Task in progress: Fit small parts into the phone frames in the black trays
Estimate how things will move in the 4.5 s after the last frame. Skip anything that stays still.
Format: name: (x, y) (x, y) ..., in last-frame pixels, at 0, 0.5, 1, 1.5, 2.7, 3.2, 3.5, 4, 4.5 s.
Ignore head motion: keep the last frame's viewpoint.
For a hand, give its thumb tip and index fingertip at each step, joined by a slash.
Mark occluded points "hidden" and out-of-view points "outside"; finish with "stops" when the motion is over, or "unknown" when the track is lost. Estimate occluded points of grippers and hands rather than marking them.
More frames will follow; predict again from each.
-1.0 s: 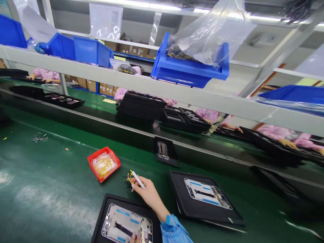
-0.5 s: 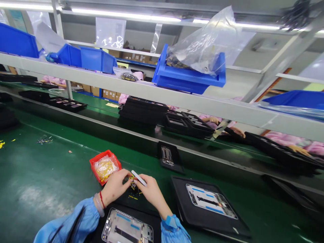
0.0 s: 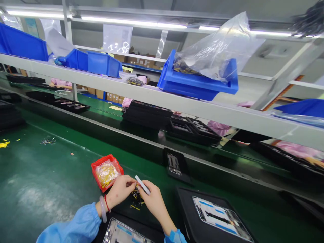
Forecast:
silver tweezers: (143, 185) (141, 185) (142, 185) (140, 186) (135, 192) (125, 165) (115, 162) hidden hidden
small black strip part with yellow backing: (137, 184) (135, 184) hidden hidden (133, 185) (110, 148) (103, 143) (132, 184) hidden
left hand: (134, 184)/(139, 186) (132, 184)/(135, 188) (117, 164)/(117, 168) (113, 164)/(116, 167) (129, 190)/(130, 192) (105, 152)/(108, 154) (100, 146)/(103, 147) (126, 183)/(127, 182) outside
right hand: (138, 186)/(134, 188) (137, 187)/(133, 187) (138, 186)/(134, 187) (138, 186)/(133, 187) (135, 192)/(131, 190) (125, 168)/(123, 171) (114, 165)/(112, 164) unknown

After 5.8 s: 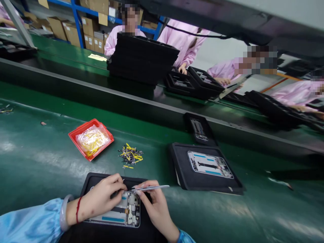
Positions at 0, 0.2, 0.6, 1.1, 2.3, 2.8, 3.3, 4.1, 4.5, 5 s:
silver tweezers: (151, 188) (151, 189) (148, 191) (146, 193) (147, 192) (150, 190) (143, 191) stops
left hand: (121, 190)/(128, 194) (120, 190)/(128, 193) (119, 191)/(126, 194) (122, 195)/(125, 198) (123, 198)/(126, 197) (122, 196)/(125, 197) (117, 190)/(121, 193) (116, 190)/(119, 194) (115, 187)/(116, 195) (114, 197)/(118, 196)
right hand: (140, 191)/(141, 189) (140, 190)/(140, 190) (137, 191)/(138, 191) (136, 193)/(136, 193) (137, 192)/(136, 190) (139, 190)/(139, 188) (133, 191)/(133, 191) (129, 190)/(128, 189) stops

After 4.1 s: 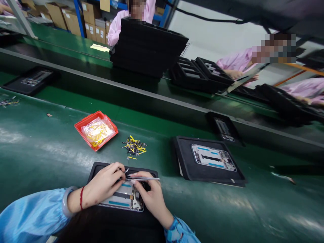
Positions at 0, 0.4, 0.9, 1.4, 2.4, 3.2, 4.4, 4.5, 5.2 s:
silver tweezers: (144, 179) (144, 179) (145, 179) (144, 181) (146, 180) (144, 183) (140, 187) (140, 188) (147, 183)
left hand: (121, 178)/(124, 182) (120, 176)/(121, 183) (120, 184)/(123, 184) stops
right hand: (133, 179)/(132, 178) (133, 179)/(132, 180) (134, 180)/(134, 179) (134, 181)/(133, 179) (136, 180)/(135, 178) (135, 182)/(134, 181) (136, 185)/(132, 186) (135, 186)/(130, 187) (138, 183)/(135, 182)

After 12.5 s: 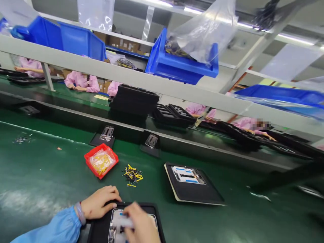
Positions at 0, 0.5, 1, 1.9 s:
silver tweezers: (123, 222) (134, 182) (139, 167) (135, 170)
left hand: (114, 204)/(122, 205) (117, 192)/(120, 193) (128, 170)/(128, 172) (115, 160)/(114, 164)
right hand: (129, 209)/(124, 207) (136, 186)/(133, 186) (131, 170)/(128, 171) (137, 173)/(129, 172)

